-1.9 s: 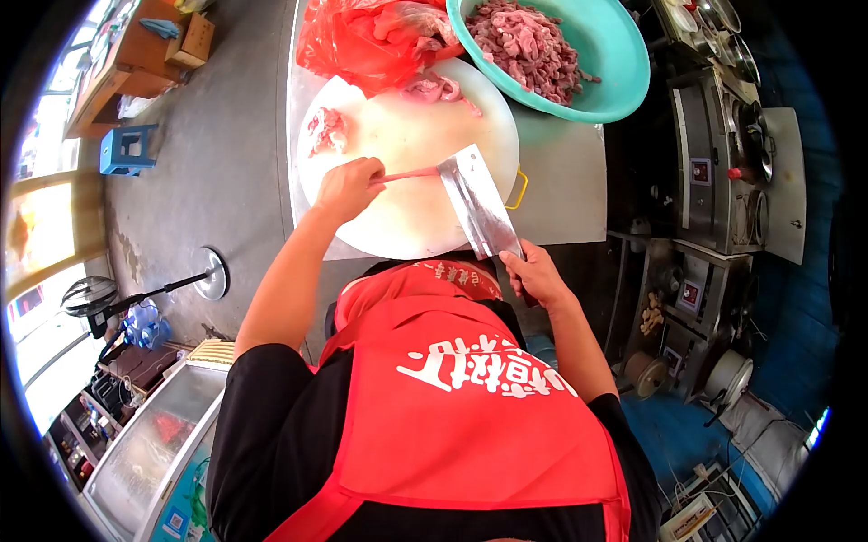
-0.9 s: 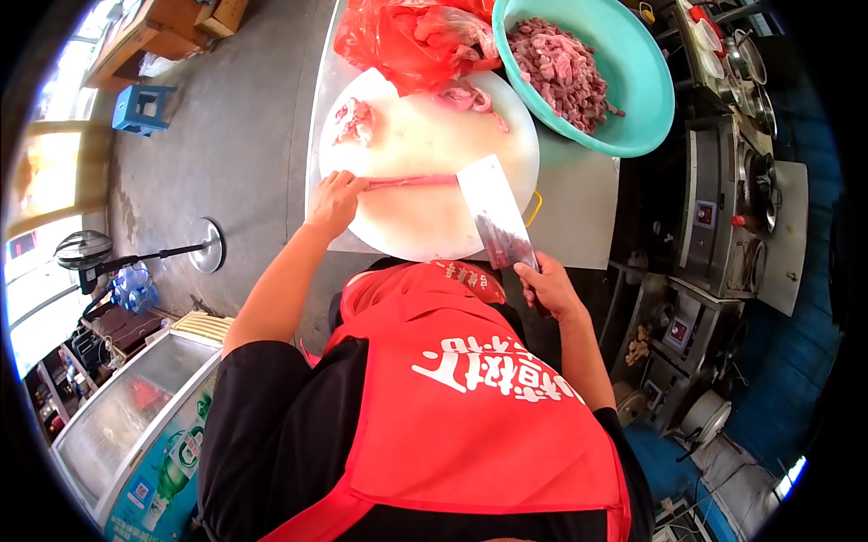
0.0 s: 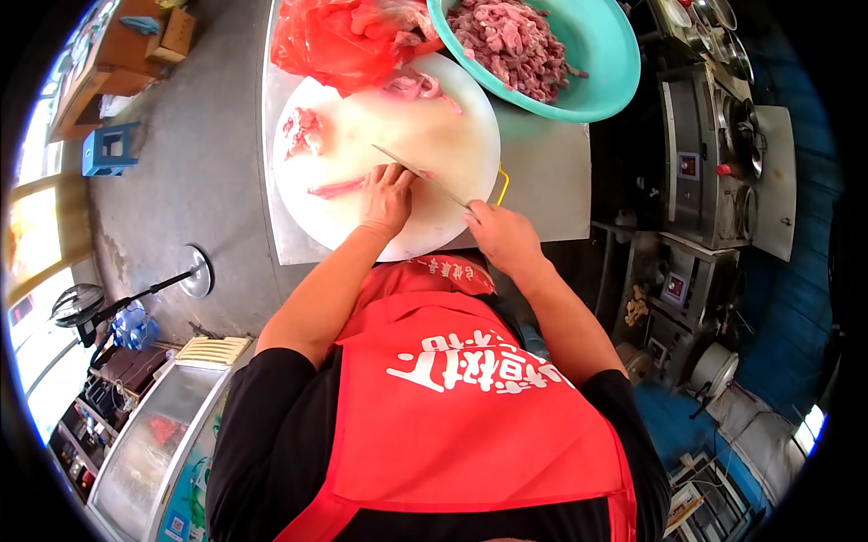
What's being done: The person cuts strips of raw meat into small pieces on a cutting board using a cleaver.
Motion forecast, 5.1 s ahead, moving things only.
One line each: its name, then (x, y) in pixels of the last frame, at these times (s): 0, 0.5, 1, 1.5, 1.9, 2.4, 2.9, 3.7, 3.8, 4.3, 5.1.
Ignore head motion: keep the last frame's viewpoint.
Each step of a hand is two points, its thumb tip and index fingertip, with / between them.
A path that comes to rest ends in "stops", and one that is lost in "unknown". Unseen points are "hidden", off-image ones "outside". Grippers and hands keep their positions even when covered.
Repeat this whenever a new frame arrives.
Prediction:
steel cleaver: (429, 182) (448, 192) (445, 182) (472, 196) (442, 190) (487, 214) (464, 213) (441, 200) (404, 194) (449, 214) (376, 201)
left hand: (404, 187)/(414, 175) (398, 187)/(407, 174) (397, 189)/(412, 170) (399, 185)/(407, 174) (398, 187)/(404, 174) (388, 189)/(394, 175) (383, 191)/(387, 179) (366, 195)/(369, 185) (366, 194)/(369, 183) (355, 195)/(358, 189) (343, 199)/(344, 191)
right hand: (469, 219)/(477, 216) (492, 232)/(499, 226) (487, 219)/(495, 216) (511, 240)/(515, 234) (486, 231)/(493, 229) (523, 254)/(527, 248) (508, 249)/(516, 246) (484, 243)/(492, 239) (448, 231)/(460, 228) (486, 252)/(495, 248) (416, 231)/(426, 226)

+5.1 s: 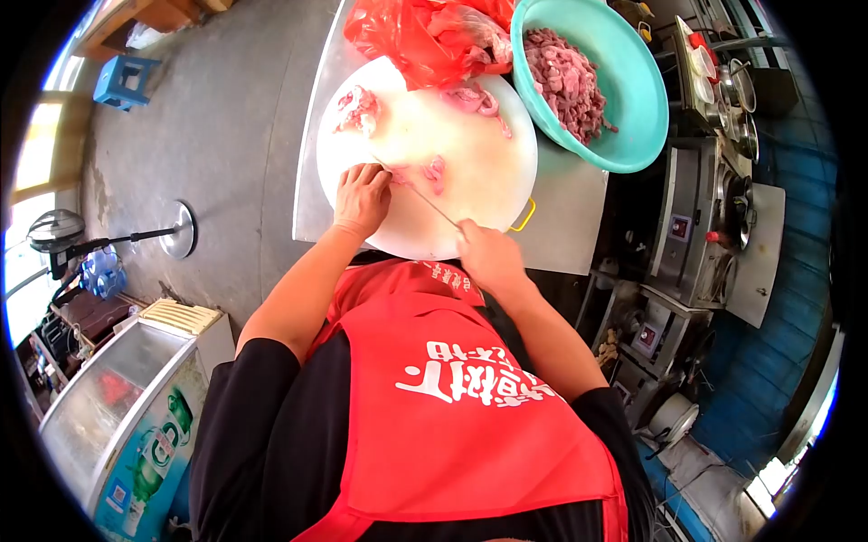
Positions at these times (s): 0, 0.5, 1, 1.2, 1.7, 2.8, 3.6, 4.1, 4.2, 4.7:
steel cleaver: (422, 196) (451, 214) (437, 219) (453, 230) (398, 198) (533, 234) (480, 216) (490, 207) (491, 208) (486, 217)
long raw meat strip: (380, 173) (380, 173) (374, 178) (364, 174) (358, 175) hidden hidden hidden hidden hidden
long raw meat strip: hidden hidden hidden hidden hidden hidden (455, 87) (392, 172) (422, 180) (419, 179)
small pile of diced meat: (434, 173) (434, 173) (434, 173) (434, 173) (434, 173) (473, 167) stops
left hand: (385, 187)/(388, 179) (371, 185)/(373, 176) (366, 184)/(370, 178) (357, 185)/(359, 177) (354, 181)/(359, 175) (482, 172)/(484, 158) (445, 79)/(446, 78) (446, 200)/(450, 183) (451, 220)/(463, 203) (387, 185)/(395, 181)
right hand: (456, 234)/(463, 232) (484, 259)/(490, 257) (473, 261)/(481, 258) (482, 271)/(490, 268) (433, 235)/(440, 234) (530, 280)/(532, 281) (503, 261)/(507, 259) (500, 255)/(507, 261) (501, 255)/(507, 263) (497, 267)/(500, 266)

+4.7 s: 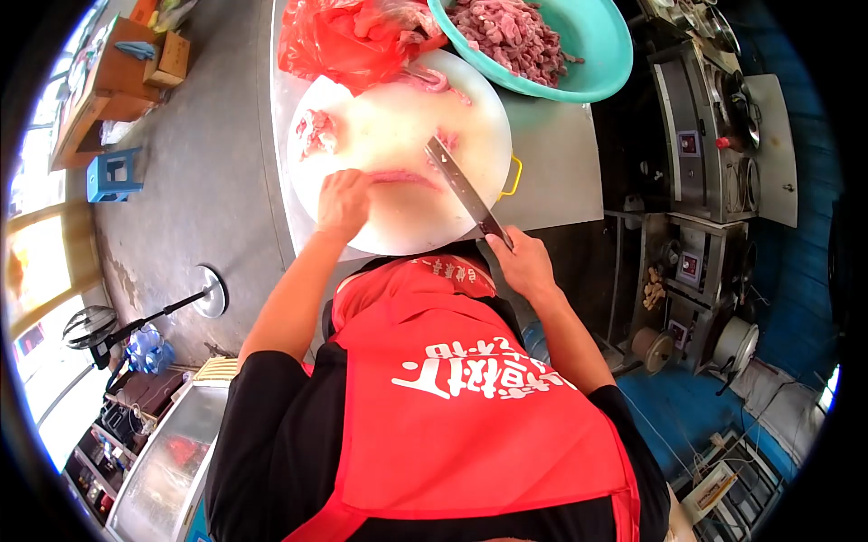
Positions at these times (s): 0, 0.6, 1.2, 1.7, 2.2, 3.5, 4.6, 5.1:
steel cleaver: (467, 191) (437, 193) (467, 211) (464, 219) (422, 192) (402, 195) (392, 194) (390, 201)
long raw meat strip: (389, 176) (362, 179) stops
left hand: (362, 192)/(368, 186) (408, 187)/(415, 177) (396, 186)/(400, 178) (390, 188)/(395, 178) (382, 188)/(386, 180) (363, 192)/(366, 184) (345, 194)/(344, 186) (342, 191)/(341, 184)
right hand: (491, 238)/(498, 236) (465, 229)/(476, 228) (497, 257)/(507, 258) (495, 254)/(507, 254) (459, 233)/(468, 227) (441, 229)/(452, 226) (433, 230)/(444, 225) (430, 234)/(440, 232)

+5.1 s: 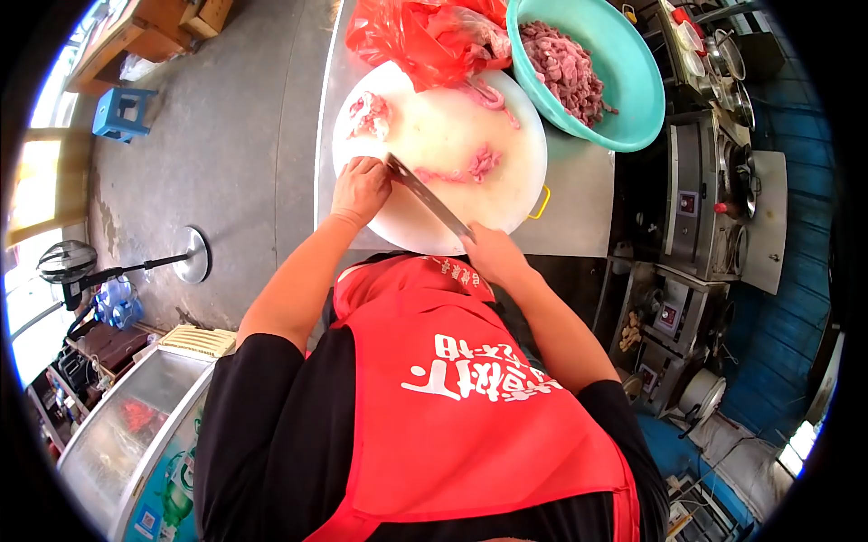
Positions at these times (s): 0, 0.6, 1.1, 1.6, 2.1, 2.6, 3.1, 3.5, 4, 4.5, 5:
steel cleaver: (431, 199) (502, 208) (525, 218) (506, 195) (503, 193) (505, 205) (514, 233) (469, 201) (491, 213) (481, 220) (458, 204)
long raw meat strip: (488, 95) (488, 95) (488, 95) (472, 84) (414, 175) (402, 173) stops
small pile of diced meat: (480, 164) (452, 172) (475, 162) stops
left hand: (385, 179)/(386, 171) (426, 181)/(430, 164) (491, 118)/(497, 108) (466, 88)/(464, 89) (430, 199)/(440, 187) (448, 199)/(457, 191) (446, 197)/(455, 187) (440, 195)/(446, 188) (432, 195)/(439, 186) (431, 193)/(440, 183) (425, 193)/(433, 185)
right hand: (464, 239)/(472, 239) (521, 253)/(529, 257) (543, 260)/(545, 260) (531, 237)/(536, 241) (523, 238)/(530, 243) (526, 248)/(535, 254) (543, 267)/(550, 268) (503, 241)/(512, 242) (523, 256)/(530, 257) (513, 259)/(521, 260) (490, 245)/(500, 246)

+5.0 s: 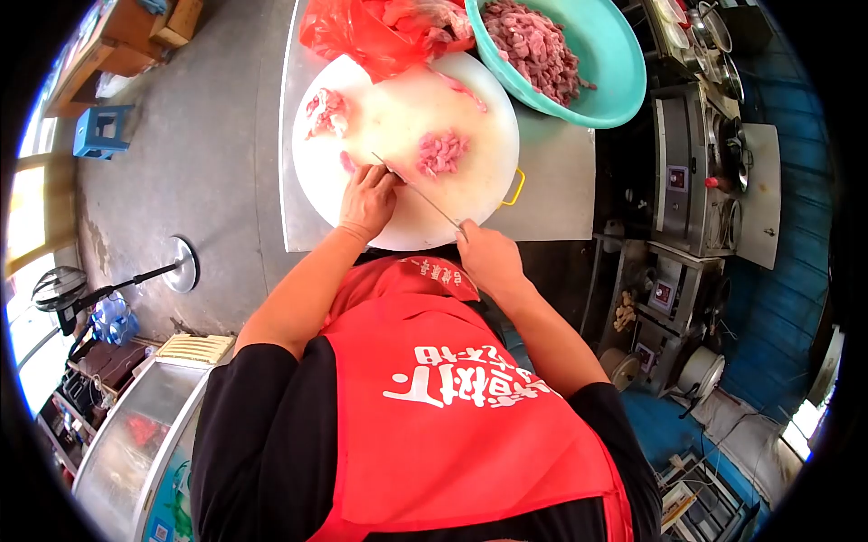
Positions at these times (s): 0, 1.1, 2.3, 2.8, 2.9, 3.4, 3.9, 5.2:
steel cleaver: (422, 196) (408, 191) (442, 226) (383, 183) (405, 199) (385, 195) (425, 222) (471, 198)
small pile of diced meat: (441, 152) (441, 152) (441, 152) (441, 152) (441, 152) (441, 152) (441, 152) (419, 156)
left hand: (388, 188)/(395, 179) (383, 187)/(390, 181) (357, 177)/(358, 167) (354, 181)/(361, 172) (350, 179)/(356, 170) (339, 183)/(349, 171) (335, 181)/(340, 173) (370, 188)/(368, 162)
right hand: (458, 237)/(470, 238) (445, 232)/(455, 232) (477, 266)/(486, 265) (419, 222)/(429, 220) (442, 241)/(451, 238) (424, 233)/(432, 228) (461, 261)/(469, 260) (488, 249)/(491, 246)

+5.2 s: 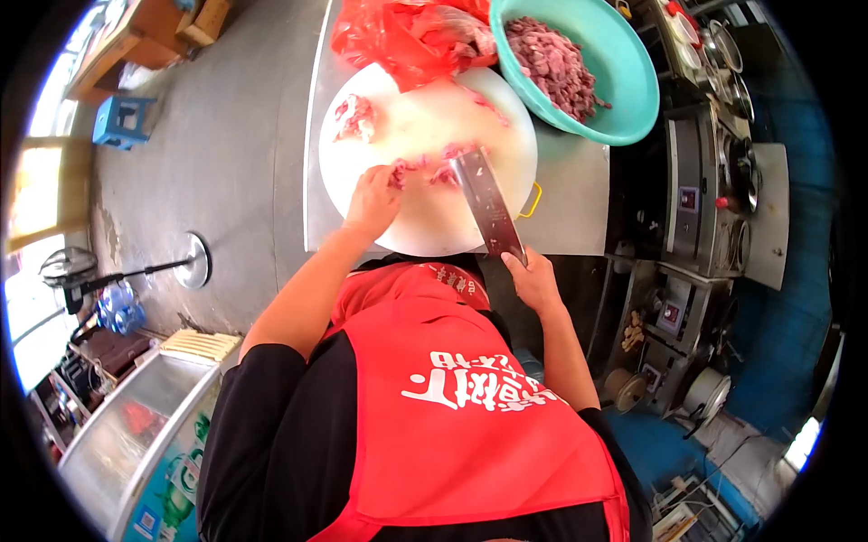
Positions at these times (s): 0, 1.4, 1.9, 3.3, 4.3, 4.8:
steel cleaver: (490, 207) (493, 198) (502, 197) (478, 219) (419, 202) (460, 233)
short thin raw meat strip: (484, 103) (411, 112) (413, 173) (402, 185) (402, 185) (374, 188)
small pile of diced meat: (441, 165) (465, 155) stops
left hand: (393, 193)/(392, 168) (408, 87)/(404, 94) (419, 192)/(429, 177) (399, 193)/(407, 186) (386, 191)/(391, 186) (361, 187)/(363, 182)
right hand: (504, 257)/(507, 256) (517, 243)/(523, 245) (517, 248)/(523, 253) (503, 267)/(511, 268) (451, 245)/(462, 246) (488, 271)/(497, 271)

